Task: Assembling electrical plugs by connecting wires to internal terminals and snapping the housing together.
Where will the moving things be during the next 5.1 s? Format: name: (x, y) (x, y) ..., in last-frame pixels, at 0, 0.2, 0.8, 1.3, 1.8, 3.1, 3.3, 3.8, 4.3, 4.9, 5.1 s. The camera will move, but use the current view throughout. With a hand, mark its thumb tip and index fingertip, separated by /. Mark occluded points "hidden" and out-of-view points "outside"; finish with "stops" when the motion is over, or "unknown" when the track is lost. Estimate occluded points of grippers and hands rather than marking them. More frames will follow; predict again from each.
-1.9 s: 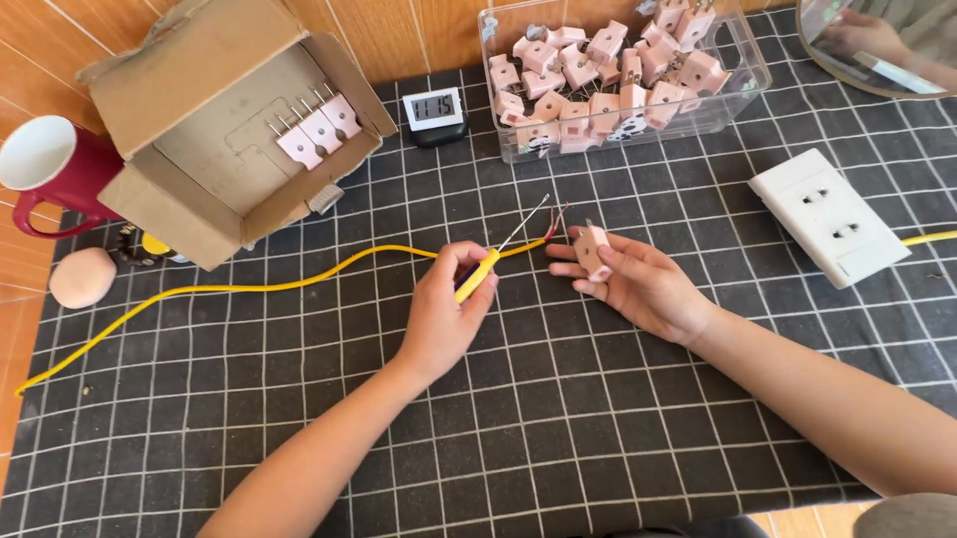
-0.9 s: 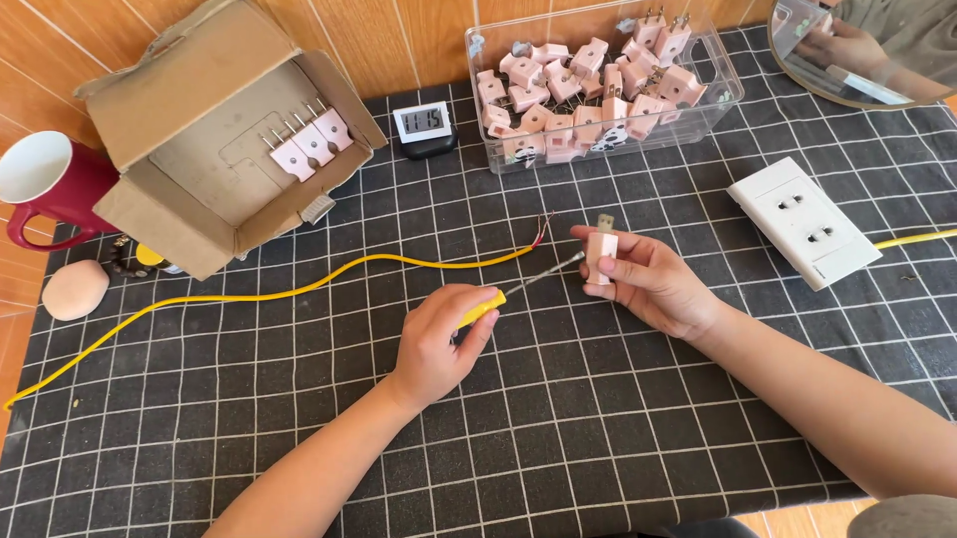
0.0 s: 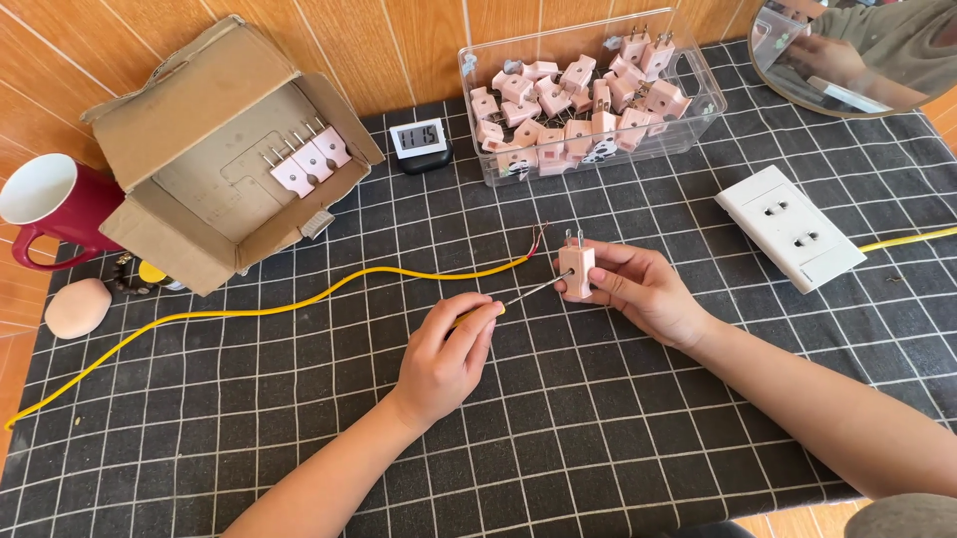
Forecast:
yellow screwdriver: (496, 308) (498, 316) (506, 310) (507, 325) (494, 316) (507, 320) (507, 320) (506, 315) (503, 314) (499, 308) (495, 315)
pink plug body: (576, 271) (581, 274) (599, 286) (609, 299) (590, 283) (596, 277) (592, 279) (594, 273) (591, 279) (589, 285) (584, 290)
right hand: (590, 275)/(568, 245) (592, 281)/(576, 252) (608, 292)/(593, 265) (610, 311)/(600, 264) (596, 292)/(585, 252) (618, 280)/(584, 253) (611, 283)/(585, 252) (602, 292)/(595, 255) (597, 291)/(590, 254) (593, 293)/(585, 258) (591, 300)/(582, 265)

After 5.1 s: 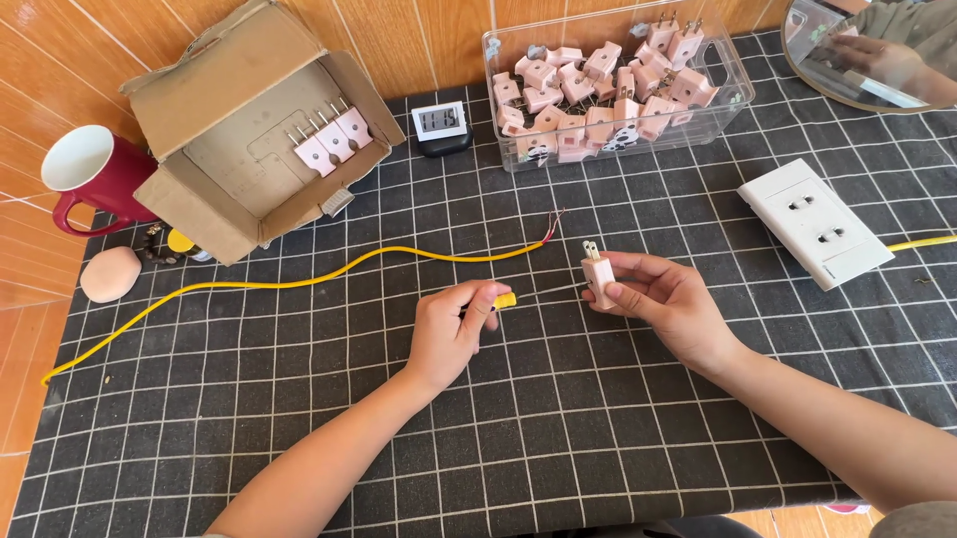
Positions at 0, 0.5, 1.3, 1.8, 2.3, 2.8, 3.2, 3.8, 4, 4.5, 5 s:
pink plug body: (598, 279) (602, 278) (600, 279) (601, 279) (602, 278) (601, 278) (600, 281) (608, 265) (607, 264) (621, 258) (655, 251)
left hand: (495, 288)/(510, 290) (503, 296)/(512, 293) (498, 294)/(510, 292) (505, 301)/(512, 280) (510, 303)/(514, 276) (501, 298)/(511, 283) (498, 297)/(511, 292) (488, 289)/(501, 285) (486, 286)/(498, 283) (488, 291)/(500, 286) (492, 295)/(503, 289)
right hand: (605, 290)/(598, 255) (605, 286)/(598, 254) (606, 286)/(598, 260) (606, 283)/(598, 257) (609, 281)/(601, 255) (606, 281)/(600, 256) (605, 285)/(599, 255) (609, 287)/(612, 245) (612, 287)/(611, 247) (641, 254)/(620, 242) (653, 266)/(648, 246)

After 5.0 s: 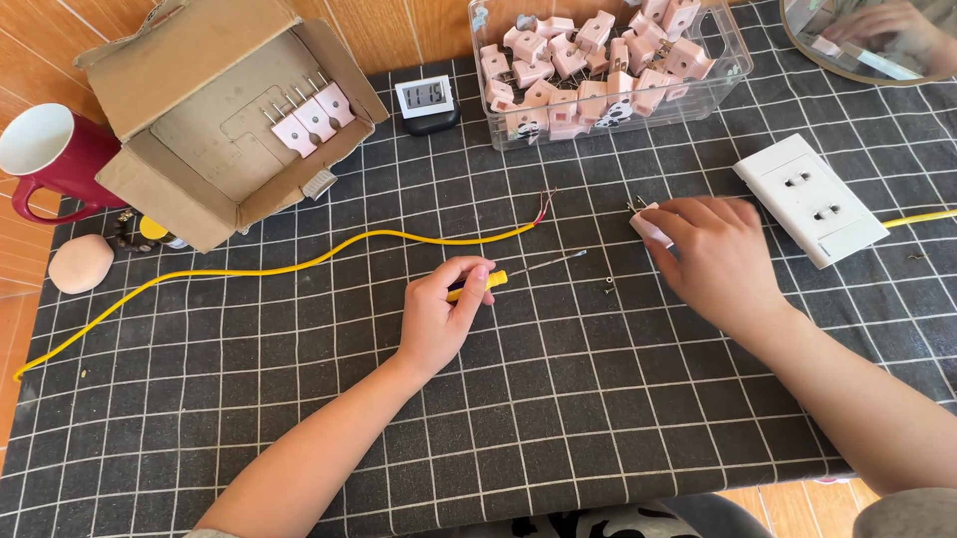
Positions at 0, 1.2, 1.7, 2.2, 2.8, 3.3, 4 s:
pink plug body: (650, 226) (653, 224) (641, 227) (600, 305) (597, 319) stops
pink plug cover half: hidden hidden hidden hidden hidden (626, 252) (632, 220)
small metal screw: (607, 290) (590, 263) (586, 265) (586, 265) (586, 265) (581, 250) (580, 253)
small metal nut: (609, 279) (587, 260) stops
right hand: (648, 241)/(644, 220) (611, 283)/(605, 271) (635, 248)/(630, 206) (598, 319)/(577, 294) (592, 338)/(570, 302) (629, 248)/(603, 216) (641, 231)/(632, 207)

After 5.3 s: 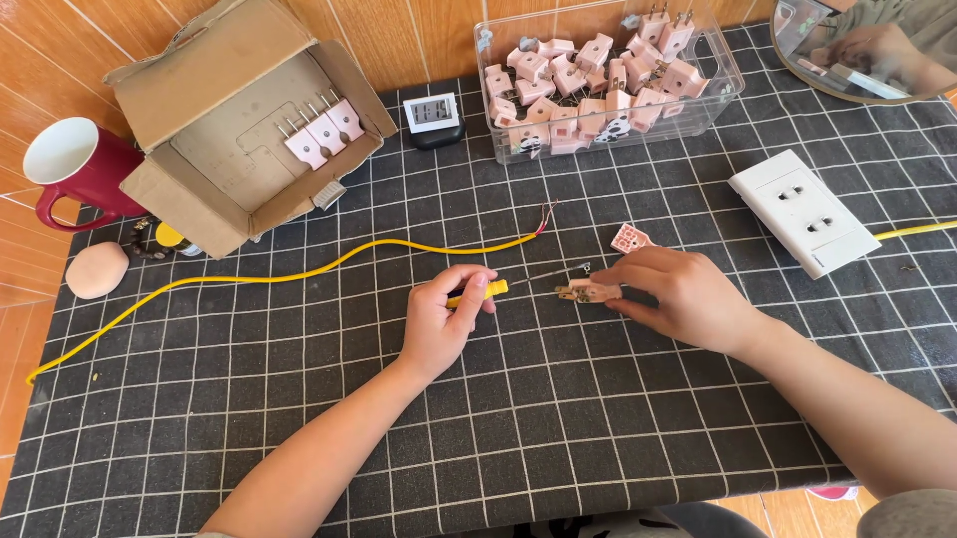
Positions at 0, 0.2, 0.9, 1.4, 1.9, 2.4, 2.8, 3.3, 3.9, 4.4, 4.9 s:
pink plug body: (594, 291) (588, 298) (660, 205) (656, 221) (652, 225) (652, 225) (648, 224) (647, 226) (647, 229) (619, 274) (619, 274)
pink plug cover half: (631, 239) (631, 239) (631, 239) (631, 239) (632, 253) (662, 216) (663, 217) (659, 219) (657, 220) (625, 265) (626, 265)
metal plug prong: (573, 297) (588, 329) stops
right hand: (606, 305)/(596, 284) (612, 295)/(604, 298) (679, 214)/(675, 206) (684, 234)/(660, 221) (628, 273)/(632, 243) (651, 234)/(670, 206) (651, 236)/(672, 209) (643, 236)/(664, 207) (645, 240)/(667, 214) (621, 288)/(628, 252) (618, 287)/(624, 252)

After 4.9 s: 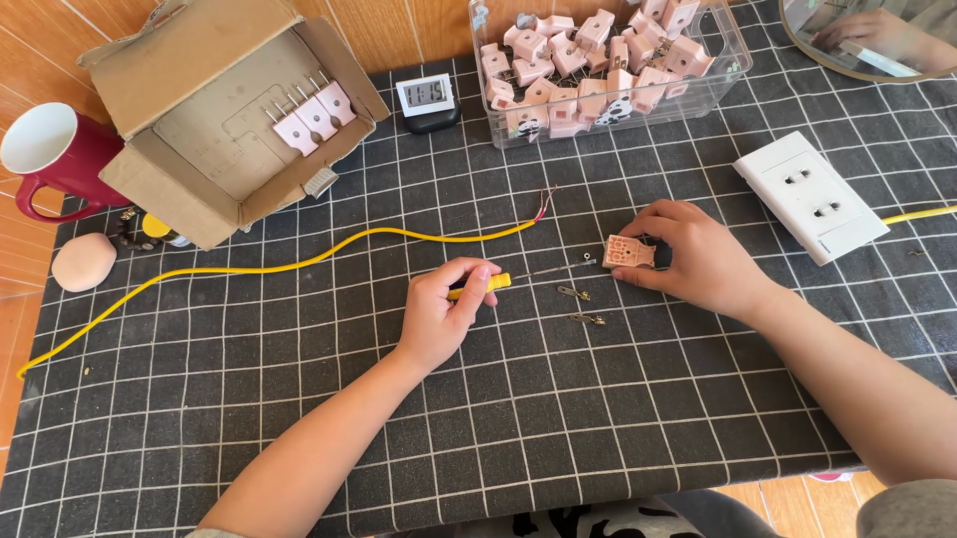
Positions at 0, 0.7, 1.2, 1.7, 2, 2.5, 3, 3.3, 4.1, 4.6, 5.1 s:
yellow screwdriver: (501, 281) (501, 279) (501, 279) (502, 280) (501, 280) (501, 280) (499, 278) (499, 280) (498, 280) (503, 281) (515, 296)
metal plug prong: (574, 291) (574, 291) (587, 305) (593, 300) (601, 297) (628, 252) (616, 265) (605, 290) (614, 265) stops
left hand: (485, 272)/(499, 273) (484, 272)/(498, 272) (485, 273)/(499, 271) (486, 273)/(500, 271) (486, 271)/(500, 271) (485, 271)/(499, 271) (484, 273)/(498, 271) (483, 272)/(497, 272) (482, 273)/(496, 271) (498, 285)/(503, 270) (511, 301)/(519, 289)
right hand: (619, 274)/(626, 239) (607, 299)/(598, 290) (603, 321)/(606, 314) (613, 315)/(609, 307) (616, 303)/(599, 294) (634, 261)/(614, 252) (627, 265)/(615, 261) (610, 294)/(604, 283) (625, 265)/(616, 257) (624, 265)/(611, 262) (624, 270)/(613, 265)

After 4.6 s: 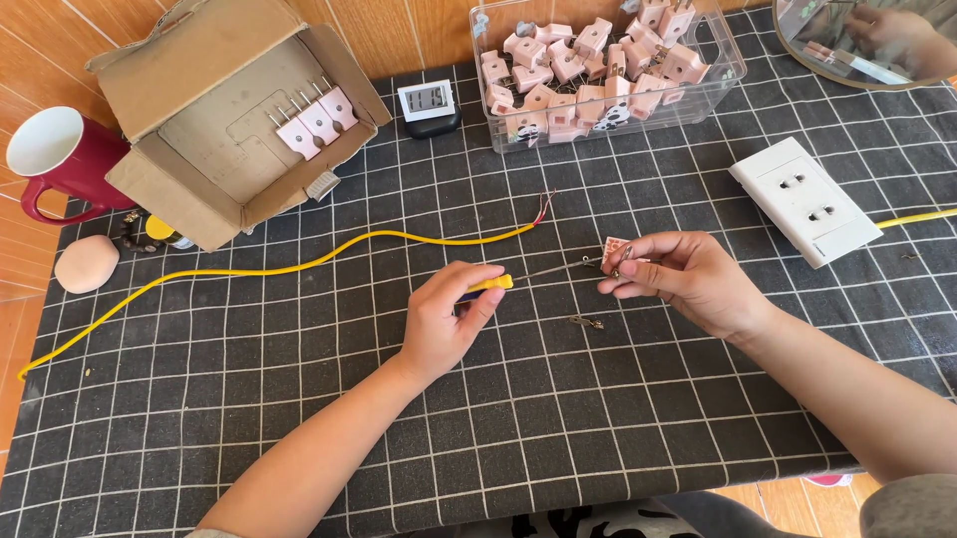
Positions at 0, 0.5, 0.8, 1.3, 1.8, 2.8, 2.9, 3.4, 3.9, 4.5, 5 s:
yellow screwdriver: (502, 281) (514, 296) stops
left hand: (498, 285)/(503, 270) (510, 301)/(518, 289) (508, 301)/(522, 286) (505, 291)/(514, 286) (509, 297)/(518, 292) (514, 299)/(518, 282) (511, 296)/(519, 289) (512, 298)/(519, 289) (508, 293)/(517, 287) (517, 306)/(523, 284) (515, 302)/(524, 286)

